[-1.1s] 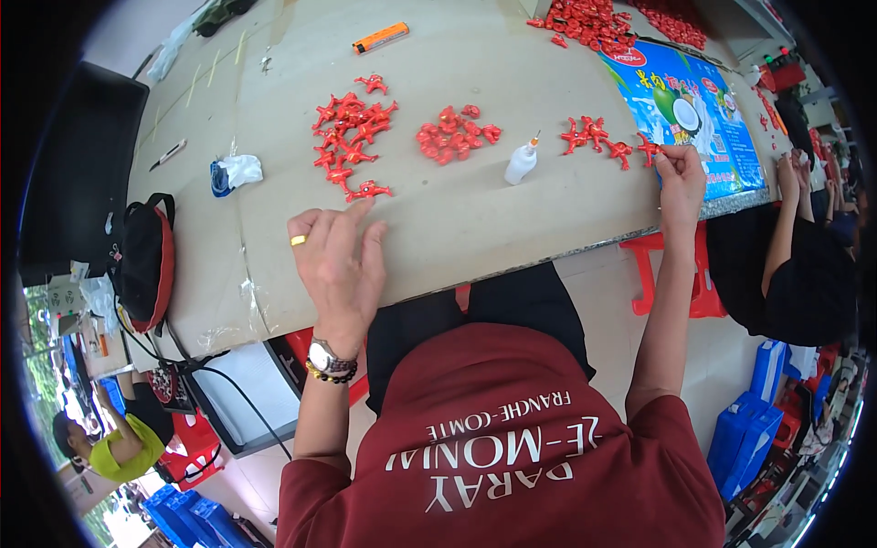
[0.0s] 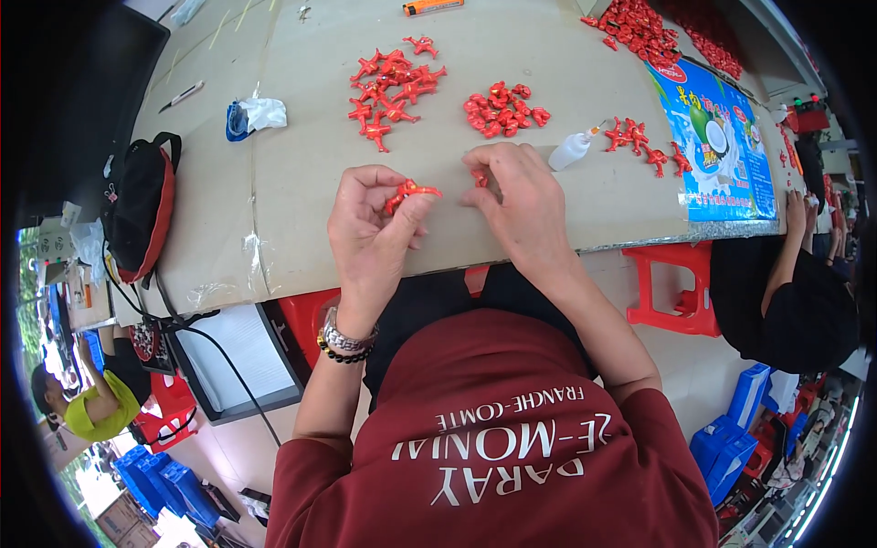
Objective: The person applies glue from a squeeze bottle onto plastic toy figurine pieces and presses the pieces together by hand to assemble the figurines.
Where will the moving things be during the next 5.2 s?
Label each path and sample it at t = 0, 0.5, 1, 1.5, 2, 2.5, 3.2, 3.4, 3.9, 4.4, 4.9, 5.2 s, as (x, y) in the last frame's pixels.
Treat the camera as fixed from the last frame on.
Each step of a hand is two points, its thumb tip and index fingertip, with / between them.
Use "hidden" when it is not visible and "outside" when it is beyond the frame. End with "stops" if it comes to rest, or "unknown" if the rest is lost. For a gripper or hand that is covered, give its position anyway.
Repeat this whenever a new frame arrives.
red figurine body: (408, 193) (433, 206) (425, 206) (427, 203) (429, 208) (432, 209) (432, 211) (427, 209) stops
white glue squeeze bottle: (570, 149) (570, 149) (579, 151) (544, 208) (518, 220) stops
left hand: (422, 196)/(399, 180) (440, 218)/(427, 189) (431, 219)/(421, 188) (412, 202)/(429, 179) (417, 207)/(436, 197) (423, 211)/(441, 208) (427, 211)/(442, 209) (422, 206)/(432, 201) (424, 210)/(434, 203) (424, 212)/(431, 203) stops
right hand: (471, 192)/(479, 159) (551, 174)/(610, 139) (559, 162)/(577, 131) (533, 220)/(552, 180) (525, 236)/(531, 210) (520, 237)/(522, 214) (525, 233)/(525, 212) (526, 241)/(528, 218) unknown

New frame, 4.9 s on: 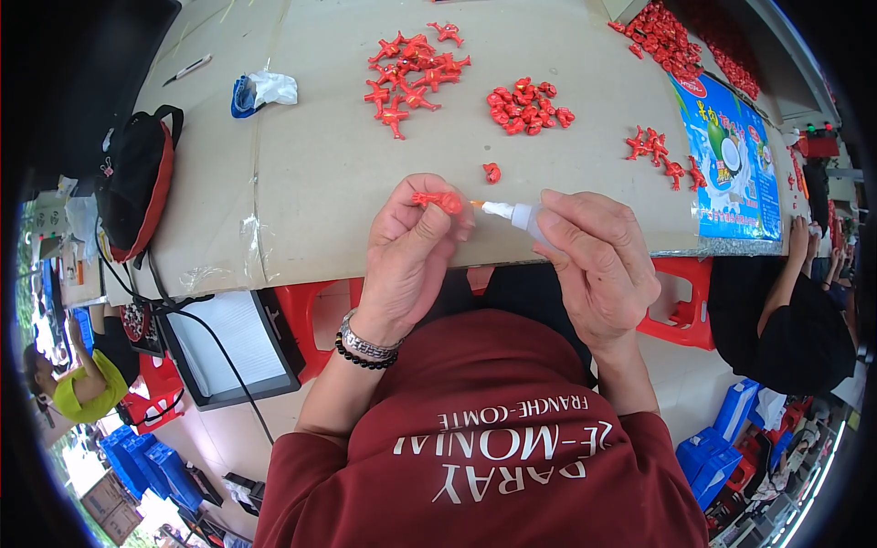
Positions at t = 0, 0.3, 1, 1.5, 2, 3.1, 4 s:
red figurine body: (444, 201) (441, 201) (438, 200) (418, 196) (406, 207) (440, 214) (462, 221)
red figurine head: (492, 173) (492, 173) (492, 173) (492, 173) hidden (513, 183) (482, 221)
white glue squeeze bottle: (537, 222) (536, 223) (530, 233) (576, 190) (513, 173) (565, 182) (541, 214)
left hand: (446, 207)/(449, 197) (443, 205)/(444, 194) (438, 205)/(440, 191) (416, 201)/(426, 186) (395, 214)/(413, 195) (430, 217)/(441, 213) (459, 233)/(456, 222)
right hand: (540, 235)/(553, 215) (544, 239)/(553, 217) (533, 247)/(543, 224) (566, 200)/(577, 161) (500, 179)/(490, 159) (514, 199)/(516, 168) (491, 222)/(491, 207)

